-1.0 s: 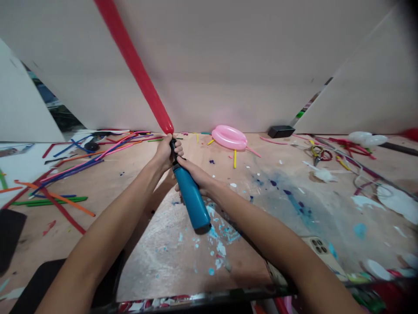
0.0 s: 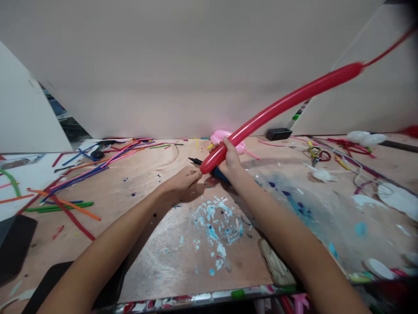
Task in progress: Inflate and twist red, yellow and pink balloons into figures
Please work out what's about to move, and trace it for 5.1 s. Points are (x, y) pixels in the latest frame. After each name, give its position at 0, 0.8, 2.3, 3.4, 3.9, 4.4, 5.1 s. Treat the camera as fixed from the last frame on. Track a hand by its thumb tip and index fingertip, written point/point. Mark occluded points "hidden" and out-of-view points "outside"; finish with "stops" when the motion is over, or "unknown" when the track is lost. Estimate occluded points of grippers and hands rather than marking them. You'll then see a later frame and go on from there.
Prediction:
long red balloon: (278, 107) (276, 103) (264, 88) (131, 78) (196, 70) (97, 157) (160, 149)
right hand: (224, 134)/(221, 142) (218, 138)/(218, 145) (200, 150)/(203, 158) (199, 163)/(202, 171) (201, 172)/(201, 176) (202, 172)/(200, 175) (195, 159)/(197, 166)

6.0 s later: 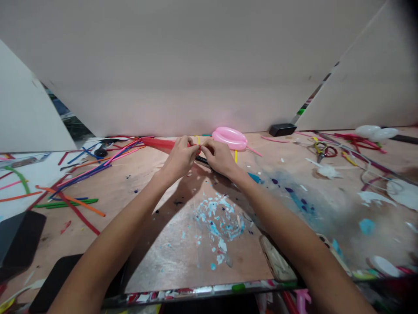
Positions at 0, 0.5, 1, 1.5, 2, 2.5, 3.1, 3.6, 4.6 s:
long red balloon: (160, 145) (152, 147) (153, 147) (204, 129) (207, 140) (204, 140) (205, 136) (211, 151) (221, 141)
left hand: (200, 149)/(200, 152) (193, 159)/(192, 158) (197, 138)/(200, 137) (204, 121)/(214, 118) (207, 136)/(216, 126) (210, 144)/(217, 122) (204, 141)/(207, 140) stops
right hand: (203, 147)/(201, 152) (191, 160)/(194, 164) (196, 141)/(197, 137) (204, 120)/(202, 123) (205, 133)/(202, 136) (207, 129)/(207, 136) (210, 140)/(215, 146) (210, 137)/(219, 145) (208, 136)/(211, 145)

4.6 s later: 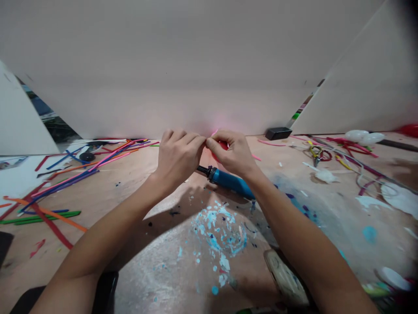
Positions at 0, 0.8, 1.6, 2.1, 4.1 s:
long red balloon: (221, 146) (215, 159) (210, 160) (213, 156) (220, 141)
black smartphone with white cable: (104, 292) (104, 292) (104, 292) (104, 292) (73, 202)
left hand: (205, 144)/(206, 144) (205, 144)/(206, 144) (207, 147)/(211, 147) (211, 142)/(212, 140) (82, 193)/(100, 188)
right hand: (207, 140)/(211, 150) (209, 147)/(219, 152) (206, 151)/(213, 159) (212, 142)/(212, 150) (247, 111)/(239, 118)

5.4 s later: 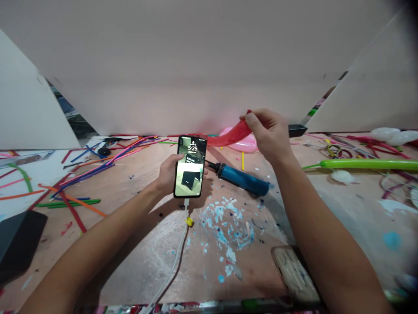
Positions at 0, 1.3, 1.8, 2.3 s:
long red balloon: (229, 138) (225, 140) (226, 139) (204, 134)
black smartphone with white cable: (190, 167) (128, 176) (133, 182) (135, 184)
left hand: (185, 154)/(204, 161) (134, 150)/(138, 164) (146, 163)/(136, 157) (235, 145)/(227, 118)
right hand: (246, 113)/(241, 119) (245, 114)/(239, 121) (245, 115)/(240, 119) (234, 127)/(228, 123)

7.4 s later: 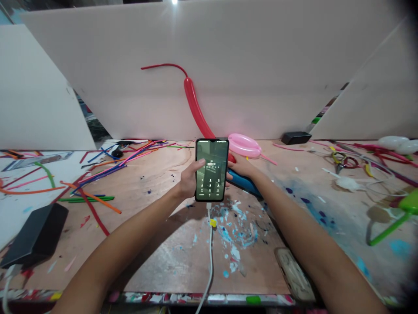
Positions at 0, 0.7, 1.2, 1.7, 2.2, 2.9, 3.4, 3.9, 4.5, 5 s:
long red balloon: (201, 120) (200, 120) (200, 120) (200, 119) (195, 95) (199, 88) (194, 96) (193, 97) (183, 125) (203, 150)
black smartphone with white cable: (211, 170) (207, 168) (205, 168) (204, 168) (205, 168) (202, 170) (142, 170) (144, 176) stops
left hand: (206, 160)/(228, 166) (199, 152)/(225, 161) (197, 152)/(220, 156) (199, 154)/(220, 159) (199, 156)/(219, 161) (197, 156)/(216, 164) (150, 153)/(149, 160) (154, 179)/(151, 160) (199, 140)/(193, 137) (171, 133)/(168, 139)
right hand: (223, 162)/(222, 157) (222, 162)/(221, 155) (221, 162)/(222, 154) (221, 162)/(222, 154) (228, 152)/(234, 142) (229, 150)/(236, 140) (227, 152)/(232, 141) (226, 153)/(231, 142) (223, 156)/(221, 148) (254, 130)/(250, 136)

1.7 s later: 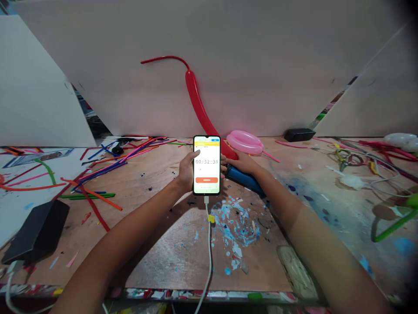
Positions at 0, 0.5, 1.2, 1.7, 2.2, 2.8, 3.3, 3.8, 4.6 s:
long red balloon: (202, 115) (196, 90) (201, 82) (195, 90) (194, 92) (184, 121) (205, 146) (214, 157) (212, 148)
black smartphone with white cable: (206, 165) (207, 165) (204, 167) (142, 167) (144, 173) stops
left hand: (201, 151)/(222, 156) (201, 153)/(221, 158) (199, 153)/(218, 161) (151, 150)/(150, 157) (154, 176)/(152, 156) (201, 136)/(195, 133) (171, 130)/(169, 136) (182, 128)/(182, 137) (170, 130)/(173, 140)
right hand: (223, 159)/(223, 150) (229, 148)/(236, 138) (231, 147)/(238, 136) (229, 149)/(234, 137) (228, 150)/(233, 139) (225, 153)/(223, 145) (257, 126)/(253, 132) (277, 128)/(262, 141) (276, 118)/(259, 130)

